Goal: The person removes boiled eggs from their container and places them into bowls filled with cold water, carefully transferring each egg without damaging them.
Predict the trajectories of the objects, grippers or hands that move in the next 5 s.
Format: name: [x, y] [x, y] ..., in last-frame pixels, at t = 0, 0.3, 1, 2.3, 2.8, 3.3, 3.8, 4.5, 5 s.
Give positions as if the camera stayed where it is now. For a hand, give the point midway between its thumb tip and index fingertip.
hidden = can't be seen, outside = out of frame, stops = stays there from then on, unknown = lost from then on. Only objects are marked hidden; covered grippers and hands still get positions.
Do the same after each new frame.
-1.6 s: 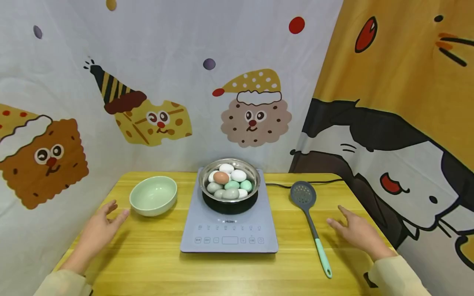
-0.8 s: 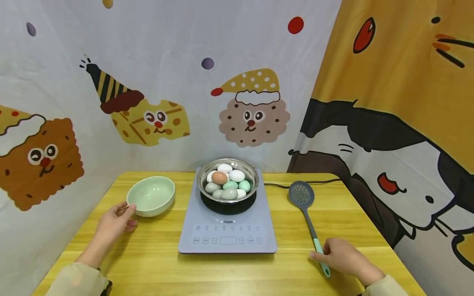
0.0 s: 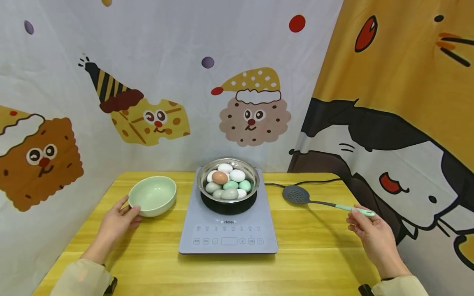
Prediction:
slotted spoon with mint handle: [322, 203] [325, 195] [247, 171] [236, 177] [246, 177] [224, 174] [189, 186] [176, 201] [252, 167]
brown egg: [220, 178] [220, 178] [220, 178] [209, 186] [209, 180] [186, 179] [157, 194] stops
left hand: [132, 201] [134, 201] [141, 200] [146, 206] stops
right hand: [351, 211] [355, 194] [262, 176] [256, 176] [275, 169] [253, 166] [205, 178] [185, 219] [262, 185]

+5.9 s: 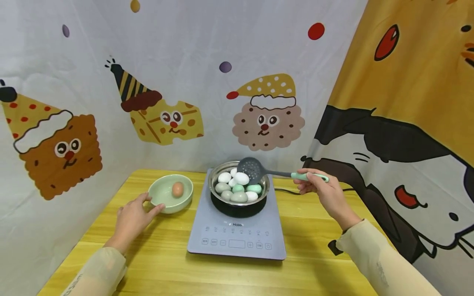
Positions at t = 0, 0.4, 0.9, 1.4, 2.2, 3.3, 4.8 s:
slotted spoon with mint handle: [278, 173] [271, 169] [256, 180] [247, 185] [253, 180] [204, 187] [266, 187]
white egg: [241, 178] [236, 179] [231, 182] [220, 186] [218, 183] [174, 185] [171, 199]
right hand: [303, 173] [295, 170] [271, 187] [261, 194] [278, 169] [226, 180] [288, 204]

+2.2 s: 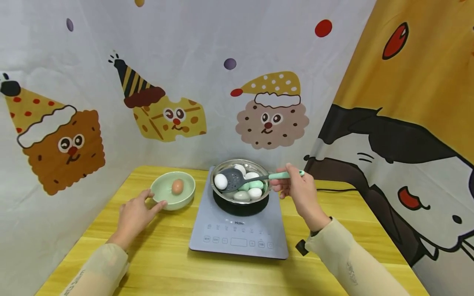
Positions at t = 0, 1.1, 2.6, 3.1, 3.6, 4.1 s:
slotted spoon with mint handle: [256, 178] [207, 185] [270, 186] [271, 198] stops
white egg: [221, 181] [176, 183] [173, 197] stops
right hand: [281, 168] [229, 179] [292, 204] [293, 218] [291, 214] [292, 210]

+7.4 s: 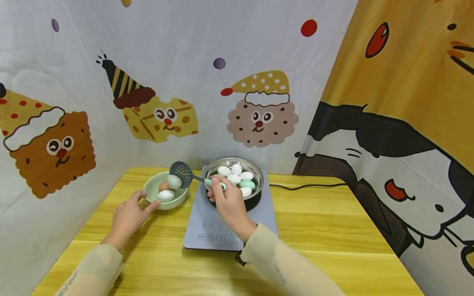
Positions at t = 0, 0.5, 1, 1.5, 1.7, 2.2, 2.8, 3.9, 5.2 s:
slotted spoon with mint handle: [199, 178] [207, 171] [256, 173] [235, 187] [232, 194] [234, 194] [246, 189] [264, 190] [192, 181]
grey egg: [174, 182] [172, 196] stops
grey egg: [217, 185] [217, 185] [217, 185] [217, 185] [217, 185] [220, 189] [220, 189] [227, 189] [177, 188]
right hand: [212, 178] [231, 174] [278, 183] [247, 205] [236, 212] [240, 211] [266, 197] [293, 187] [196, 196]

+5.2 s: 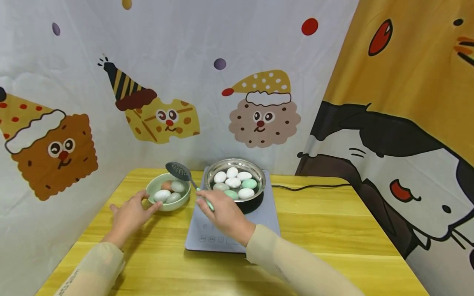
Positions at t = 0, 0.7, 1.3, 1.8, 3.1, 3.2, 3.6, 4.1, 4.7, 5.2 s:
slotted spoon with mint handle: [193, 183] [267, 185] [254, 196] [247, 197] [257, 190] [258, 191] [263, 187] [258, 174] [197, 180] [209, 177]
mint green egg: [231, 195] [231, 195] [231, 195] [225, 194] [226, 192] [226, 193] [227, 193] [219, 174] [173, 187] [172, 190]
right hand: [197, 198] [284, 201] [273, 215] [263, 215] [281, 198] [282, 197] [287, 188] [284, 171] [214, 177] [223, 198]

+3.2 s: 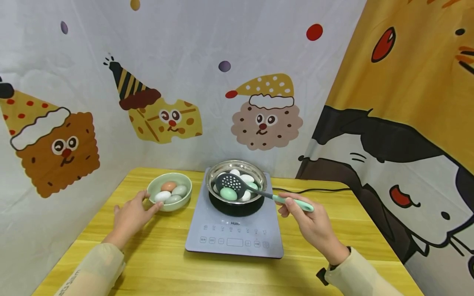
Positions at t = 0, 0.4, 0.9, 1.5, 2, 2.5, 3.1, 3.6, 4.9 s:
slotted spoon with mint handle: [260, 193] [265, 190] [260, 176] [200, 181] [212, 178] [271, 189] [266, 193] [265, 187] [222, 168]
mint green egg: [228, 194] [229, 194] [221, 176] [175, 187] stops
white egg: [244, 196] [244, 196] [244, 196] [244, 196] [244, 196] [244, 196] [236, 196] [229, 195] [188, 170]
right hand: [284, 200] [289, 191] [286, 174] [217, 178] [226, 199] [288, 203] [287, 202] [289, 189] [248, 161]

